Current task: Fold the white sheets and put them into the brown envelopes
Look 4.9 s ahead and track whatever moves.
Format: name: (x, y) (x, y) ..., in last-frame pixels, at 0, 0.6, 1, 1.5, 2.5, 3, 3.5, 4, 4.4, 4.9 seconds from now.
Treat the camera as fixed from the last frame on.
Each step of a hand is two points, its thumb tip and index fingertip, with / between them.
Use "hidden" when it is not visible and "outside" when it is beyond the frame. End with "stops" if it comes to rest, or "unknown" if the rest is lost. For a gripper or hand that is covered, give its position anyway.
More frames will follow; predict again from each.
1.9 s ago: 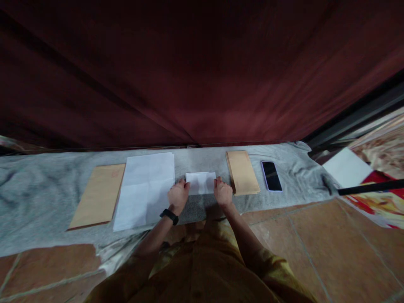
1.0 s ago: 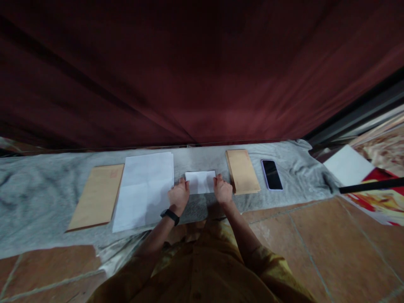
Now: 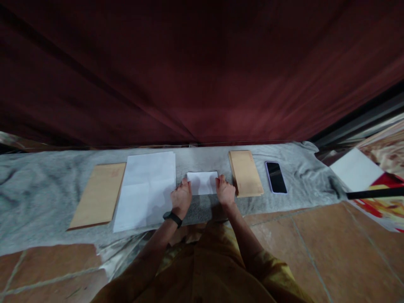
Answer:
left hand: (189, 184)/(186, 184) (188, 184)/(186, 184) (188, 184)/(186, 183) (190, 186)/(187, 183) (209, 205)/(206, 189) (204, 204)/(205, 191) (202, 202)/(200, 187) (200, 186)/(195, 174) (201, 186)/(193, 174) (198, 188)/(192, 176)
right hand: (218, 181)/(220, 180) (217, 180)/(220, 179) (217, 180)/(221, 179) (217, 180)/(221, 179) (218, 180)/(221, 178) (198, 189)/(195, 180) (206, 187)/(207, 176) (206, 187)/(209, 175) (209, 188)/(213, 176) (215, 188)/(218, 176)

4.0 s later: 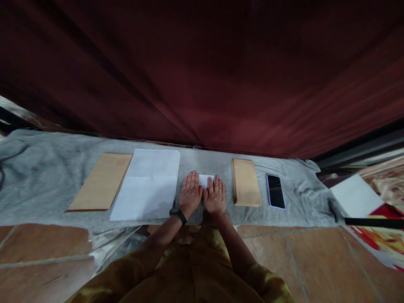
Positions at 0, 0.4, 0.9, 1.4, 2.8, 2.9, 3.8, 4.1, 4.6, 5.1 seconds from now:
left hand: (200, 188)/(198, 176) (201, 188)/(195, 175) (199, 189)/(194, 177) (197, 189)/(194, 176) (198, 213)/(195, 196) (197, 212)/(194, 195) (193, 209)/(193, 195) (190, 201)/(197, 191) (198, 194)/(200, 180) unknown
right hand: (206, 190)/(211, 179) (209, 191)/(214, 180) (215, 192)/(219, 181) (204, 187)/(205, 177) (213, 188)/(217, 178) (215, 189)/(219, 179) (212, 195)/(216, 184) (218, 189)/(219, 184) (210, 183)/(210, 184) (210, 192)/(209, 193)

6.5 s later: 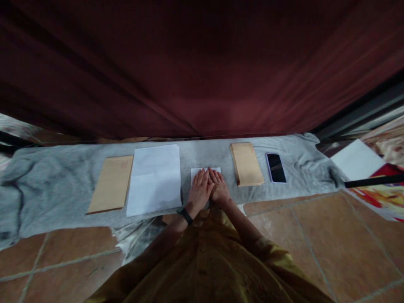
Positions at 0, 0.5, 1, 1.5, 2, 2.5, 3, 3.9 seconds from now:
left hand: (210, 184)/(207, 173) (207, 183)/(202, 171) (209, 184)/(202, 171) (210, 184)/(202, 171) (208, 185)/(201, 172) (205, 195)/(203, 182) (205, 203)/(200, 188) (207, 203)/(208, 189)
right hand: (208, 185)/(205, 174) (212, 183)/(214, 171) (215, 184)/(217, 173) (217, 191)/(217, 179) (215, 183)/(216, 172) (213, 184)/(216, 172) (215, 183)/(216, 172) (201, 185)/(201, 176)

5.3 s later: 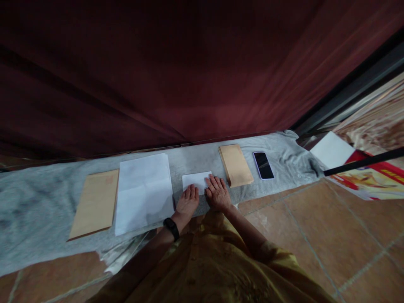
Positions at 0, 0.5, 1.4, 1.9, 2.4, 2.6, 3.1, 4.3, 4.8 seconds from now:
folded white sheet: (197, 183) (199, 183) (198, 184) (198, 185) (198, 184) (198, 185) (198, 185) (198, 186) (193, 172)
left hand: (192, 199)/(199, 189) (193, 198)/(199, 191) (185, 202)/(193, 191) (187, 201)/(194, 191) (192, 199)/(198, 190) (192, 200)/(199, 188) (205, 195)/(205, 182) (194, 200)/(199, 191) (192, 185)/(195, 188)
right hand: (207, 191)/(206, 179) (202, 197)/(199, 187) (208, 197)/(201, 189) (209, 197)/(204, 188) (196, 188)/(194, 179) (202, 187)/(202, 177) (207, 187)/(207, 175) (208, 197)/(204, 188) (218, 182)/(212, 177)

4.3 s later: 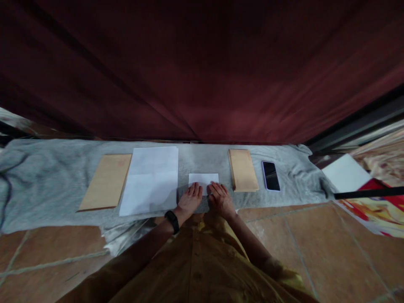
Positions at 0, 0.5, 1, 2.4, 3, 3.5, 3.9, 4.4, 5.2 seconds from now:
folded white sheet: (203, 183) (201, 169) (201, 177) (204, 181) stops
left hand: (197, 196)/(203, 189) (199, 182)/(201, 185) (191, 183)/(190, 185) (204, 195)/(199, 181) (201, 187)/(198, 174) (203, 187)/(198, 174) (203, 187)/(198, 174) (205, 196)/(209, 186) (203, 200)/(203, 185)
right hand: (211, 197)/(208, 186) (224, 183)/(218, 178) unknown

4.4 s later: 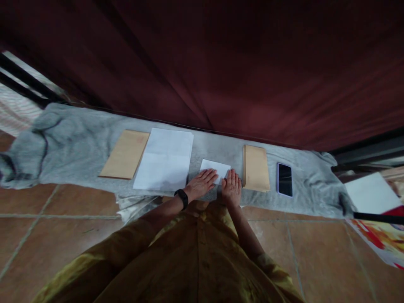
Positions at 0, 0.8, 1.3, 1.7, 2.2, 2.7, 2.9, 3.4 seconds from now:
left hand: (213, 186)/(218, 177) (211, 189)/(213, 175) (208, 191)/(208, 175) (207, 191)/(206, 175) (206, 194)/(204, 179) (207, 183)/(207, 172) stops
right hand: (224, 181)/(230, 171) (216, 182)/(218, 171) (219, 181)/(223, 171) (214, 179)/(215, 169) (216, 181)/(218, 170) (219, 181)/(222, 170) (226, 178)/(230, 169) (228, 174)/(232, 166)

